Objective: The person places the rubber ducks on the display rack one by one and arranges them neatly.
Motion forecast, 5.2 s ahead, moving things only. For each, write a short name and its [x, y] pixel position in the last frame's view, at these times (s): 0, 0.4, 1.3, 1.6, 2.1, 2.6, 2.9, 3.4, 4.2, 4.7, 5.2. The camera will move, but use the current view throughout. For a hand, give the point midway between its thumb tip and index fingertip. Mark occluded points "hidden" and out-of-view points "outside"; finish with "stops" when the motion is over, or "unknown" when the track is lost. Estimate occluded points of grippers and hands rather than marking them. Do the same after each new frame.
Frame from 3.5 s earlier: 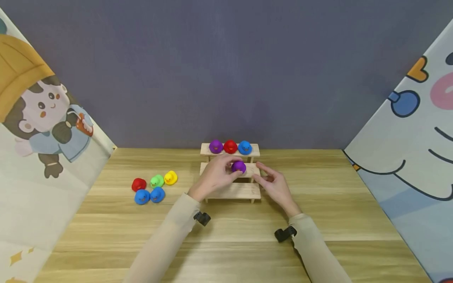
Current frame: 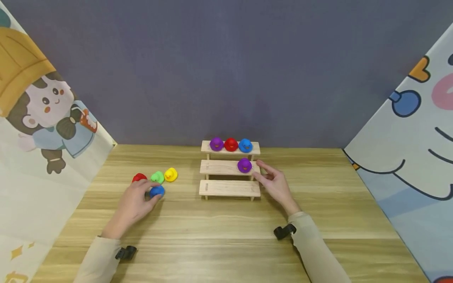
blue rubber duck: [157, 191] [157, 192] [157, 193] [161, 191] [176, 187] [193, 178] [207, 173] [220, 166] [228, 165] stops
left hand: [159, 192] [156, 194] [157, 194] [161, 192] [177, 188] [196, 179] [210, 175] [224, 167] [232, 165] stops

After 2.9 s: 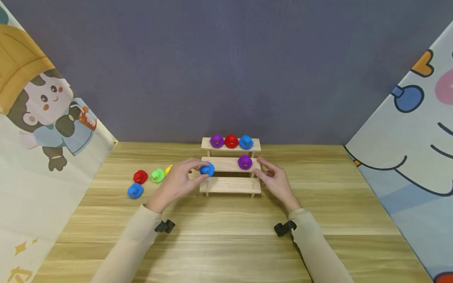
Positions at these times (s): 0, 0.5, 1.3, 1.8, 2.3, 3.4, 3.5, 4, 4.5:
blue rubber duck: [207, 170] [220, 163] [228, 162] stops
left hand: [210, 172] [224, 164] [233, 162] [235, 162] [236, 161] [215, 162] [212, 164] [190, 175] [159, 188]

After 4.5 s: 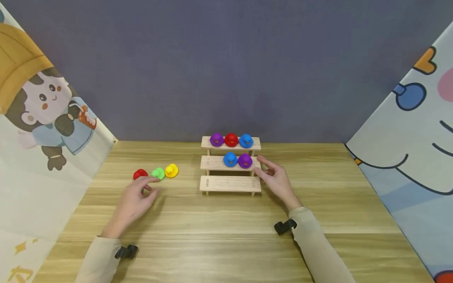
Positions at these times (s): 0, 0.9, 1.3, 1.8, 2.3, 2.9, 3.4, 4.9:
blue rubber duck: [134, 190] [132, 191] [132, 192] [133, 193] [134, 193] [141, 187] [156, 183] [198, 164]
left hand: [159, 187] [128, 193] [129, 195] [133, 196] [133, 196] [140, 189] [155, 185] [200, 165]

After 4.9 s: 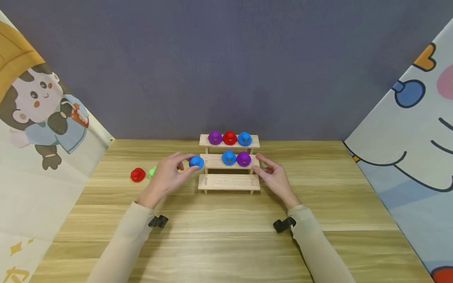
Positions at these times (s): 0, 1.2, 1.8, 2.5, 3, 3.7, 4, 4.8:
blue rubber duck: [197, 163] [213, 159] stops
left hand: [198, 164] [217, 158] [218, 158] [217, 158] [209, 161] [195, 164] [187, 167] [151, 174]

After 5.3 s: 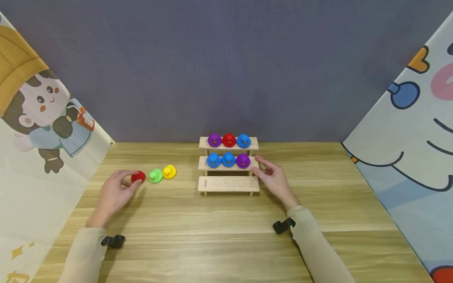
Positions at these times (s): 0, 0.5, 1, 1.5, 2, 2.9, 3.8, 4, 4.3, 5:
red rubber duck: [138, 177] [139, 178] [139, 177] [138, 180] [138, 181] [139, 182] [154, 175] [160, 176] [173, 181] [197, 184]
left hand: [139, 179] [136, 180] [137, 180] [138, 180] [140, 181] [138, 183] [154, 178] [160, 179] [172, 184] [199, 187]

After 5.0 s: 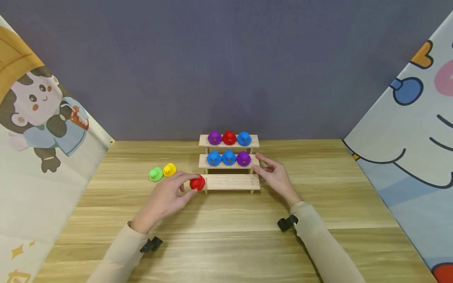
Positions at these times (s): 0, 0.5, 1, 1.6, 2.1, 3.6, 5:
red rubber duck: [197, 183] [214, 183] [224, 184] [232, 182] [239, 182] [243, 181] [244, 180]
left hand: [199, 186] [216, 186] [226, 186] [236, 184] [243, 183] [249, 181] [210, 181]

